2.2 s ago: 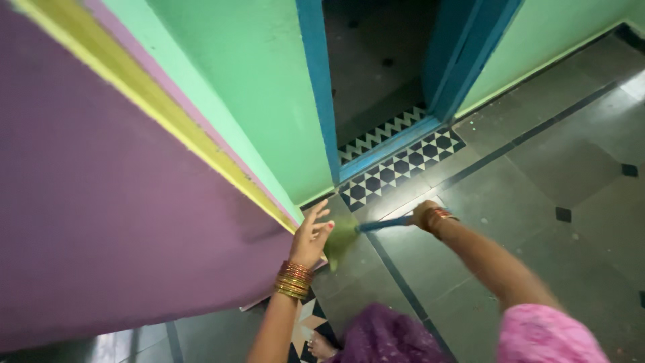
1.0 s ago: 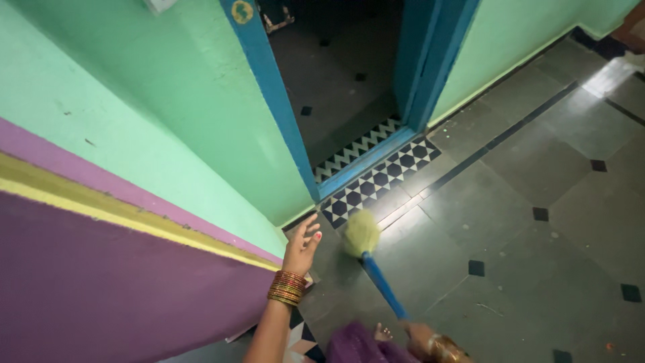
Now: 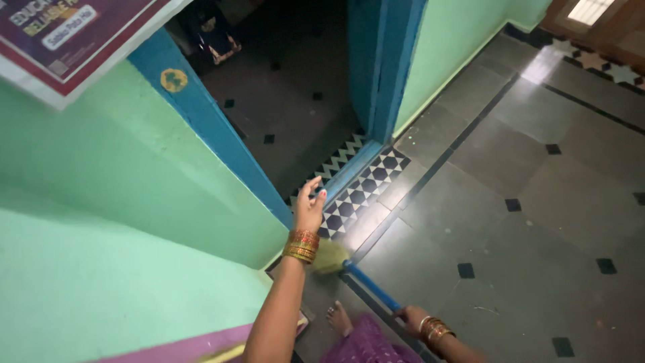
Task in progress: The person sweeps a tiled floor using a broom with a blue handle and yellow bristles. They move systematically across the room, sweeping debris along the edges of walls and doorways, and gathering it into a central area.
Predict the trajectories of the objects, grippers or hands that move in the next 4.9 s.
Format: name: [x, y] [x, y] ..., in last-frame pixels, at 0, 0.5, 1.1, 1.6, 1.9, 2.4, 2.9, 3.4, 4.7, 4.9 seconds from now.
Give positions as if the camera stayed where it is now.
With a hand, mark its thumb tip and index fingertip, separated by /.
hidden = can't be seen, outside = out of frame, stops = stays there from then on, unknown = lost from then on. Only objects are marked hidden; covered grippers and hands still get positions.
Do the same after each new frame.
broom with blue handle and yellow bristles: [354, 269] [345, 241] [366, 209] [347, 271] [344, 248] [378, 213] [377, 206] [365, 193] [310, 194] [296, 210]
left hand: [323, 192]/[318, 178] [318, 181]/[312, 167] [305, 181]/[300, 168] [305, 180]/[301, 168] [287, 185]/[282, 173] [288, 202]/[285, 190] [294, 212]/[290, 200] [293, 213]/[291, 202] [282, 194]/[274, 183] [280, 191]/[262, 180]
right hand: [407, 328]/[390, 315] [383, 327]/[371, 313] [378, 279]/[372, 264] [434, 313]/[414, 308] [401, 300]/[385, 291] [377, 284]/[371, 271] [367, 265]/[363, 254] [364, 246]/[363, 233] [322, 264]/[313, 253] [320, 252]/[311, 246]

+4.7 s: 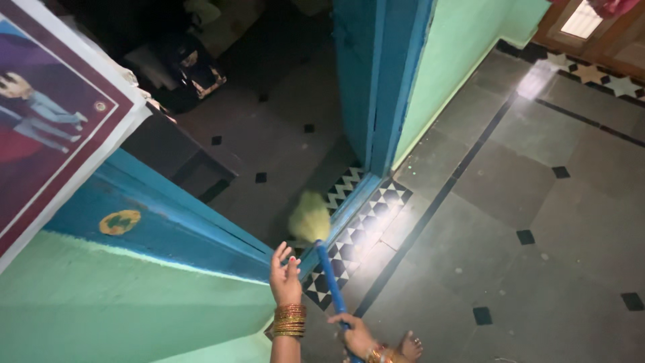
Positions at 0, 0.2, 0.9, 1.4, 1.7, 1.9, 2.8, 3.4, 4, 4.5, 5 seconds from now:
broom with blue handle and yellow bristles: [321, 249] [307, 267] [313, 236] [376, 232] [360, 314] [347, 351] [381, 241] [379, 266] [403, 309] [410, 259] [404, 281]
left hand: [294, 257]/[283, 244] [292, 256]/[271, 242] [278, 262]/[264, 247] [281, 263]/[270, 249] [286, 260]/[280, 248] [292, 262]/[286, 249] [308, 278]/[302, 265] [299, 277]/[295, 265] [308, 258]/[296, 238] [305, 257]/[299, 240] [325, 243]/[328, 230]
right hand: [341, 332]/[329, 319] [337, 316]/[326, 307] [333, 288]/[326, 279] [369, 301]/[363, 283] outside outside [390, 314]/[384, 295] outside/[395, 339] outside [438, 357]/[428, 339] [454, 343]/[438, 332]

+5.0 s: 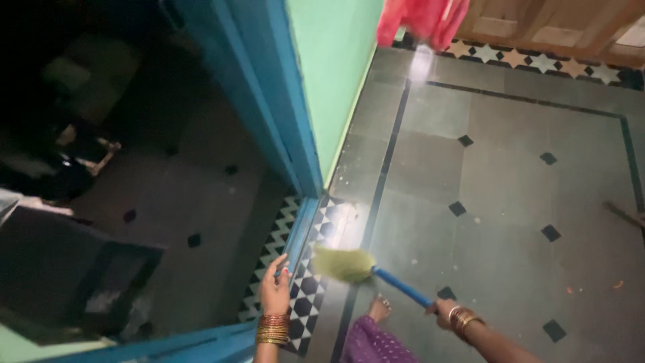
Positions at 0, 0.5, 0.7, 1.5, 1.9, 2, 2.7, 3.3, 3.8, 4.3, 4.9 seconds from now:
broom with blue handle and yellow bristles: [377, 271] [409, 190] [401, 204] [332, 280] [273, 240] [302, 223] [281, 251] [359, 223] [339, 301] [350, 307] [383, 336]
left hand: [286, 268]/[285, 254] [369, 180]/[374, 174] [392, 161]/[398, 160] [414, 180]/[421, 187] [386, 199]/[392, 207] [386, 199]/[391, 207] [386, 223]/[394, 235] [413, 214]/[419, 224] [434, 227]/[438, 237] [442, 274]/[448, 284] [468, 315]/[479, 328]
right hand: [438, 314]/[423, 309] [426, 271]/[417, 255] [433, 270]/[424, 257] [246, 220]/[248, 242] [264, 193]/[263, 195] [279, 187]/[279, 192] [243, 181]/[242, 204] [311, 190]/[312, 206] [268, 226]/[272, 247] [317, 251]/[317, 261] [269, 292]/[287, 313]

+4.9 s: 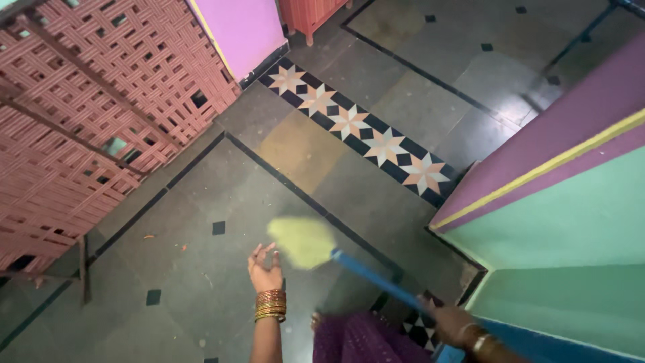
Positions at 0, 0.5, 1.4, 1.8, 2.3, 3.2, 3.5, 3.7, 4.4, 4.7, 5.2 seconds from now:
broom with blue handle and yellow bristles: [341, 257] [410, 219] [353, 204] [394, 180] [277, 226] [387, 139] [306, 182] [262, 210] [344, 107] [321, 135] [239, 195]
left hand: [276, 254]/[273, 243] [259, 236]/[261, 225] [238, 222]/[236, 211] [236, 211]/[231, 200] [237, 201]/[231, 191] [256, 172]/[239, 156] [247, 178]/[230, 164] [240, 172]/[223, 158] [224, 150]/[198, 135] [217, 156]/[195, 141] [210, 148]/[192, 134]
right hand: [439, 326]/[421, 300] [411, 269]/[416, 270] [423, 292]/[417, 262] [397, 217]/[402, 221] [360, 244]/[341, 230] [395, 167]/[398, 167] [342, 219]/[337, 208] [340, 215]/[322, 203] [386, 147]/[385, 133] [345, 167]/[347, 163] [321, 188]/[301, 187]

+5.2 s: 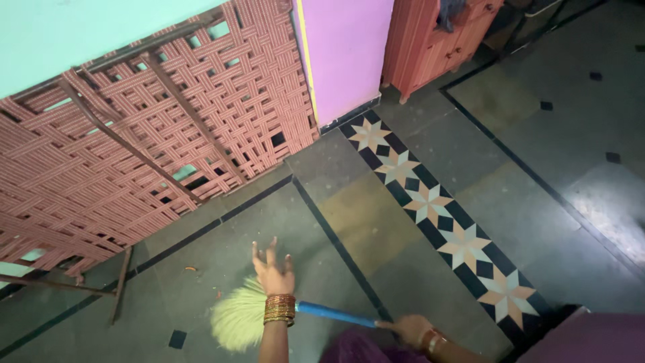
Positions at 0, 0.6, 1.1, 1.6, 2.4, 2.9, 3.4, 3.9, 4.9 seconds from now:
broom with blue handle and yellow bristles: [302, 308] [431, 188] [351, 238] [360, 188] [342, 187] [350, 150] [354, 104] [315, 147] [259, 225]
left hand: [289, 259]/[274, 240] [306, 220]/[290, 202] [310, 203]/[294, 190] [314, 178]/[300, 161] [280, 161]/[264, 146] [279, 151]/[263, 140] [289, 153]/[273, 145] [283, 172]/[263, 169] [230, 248]/[204, 249]
right hand: [403, 337]/[376, 323] [476, 249]/[473, 232] [399, 269]/[394, 262] [464, 227]/[442, 212] [399, 210]/[387, 205] [426, 178]/[417, 170] [387, 133]/[384, 131] [380, 137]/[364, 136] [328, 203]/[316, 203]

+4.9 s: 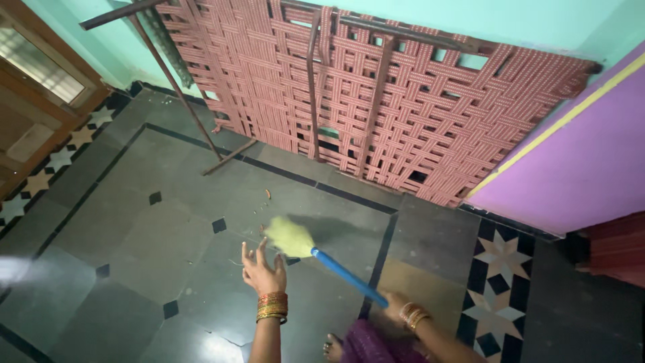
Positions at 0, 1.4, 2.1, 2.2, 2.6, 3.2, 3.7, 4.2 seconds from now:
broom with blue handle and yellow bristles: [319, 255] [366, 204] [350, 225] [381, 226] [488, 306] [306, 286] [402, 264] [306, 248]
left hand: [280, 257]/[265, 240] [276, 254]/[249, 242] [277, 278]/[250, 267] [280, 288]/[253, 277] [296, 355]/[268, 346] outside outside outside
right hand: [382, 309]/[375, 294] [421, 262]/[418, 249] [441, 268]/[421, 249] [459, 278]/[443, 261] [464, 324]/[467, 326] [381, 335]/[373, 310] [405, 296]/[412, 293] [393, 253]/[375, 240]

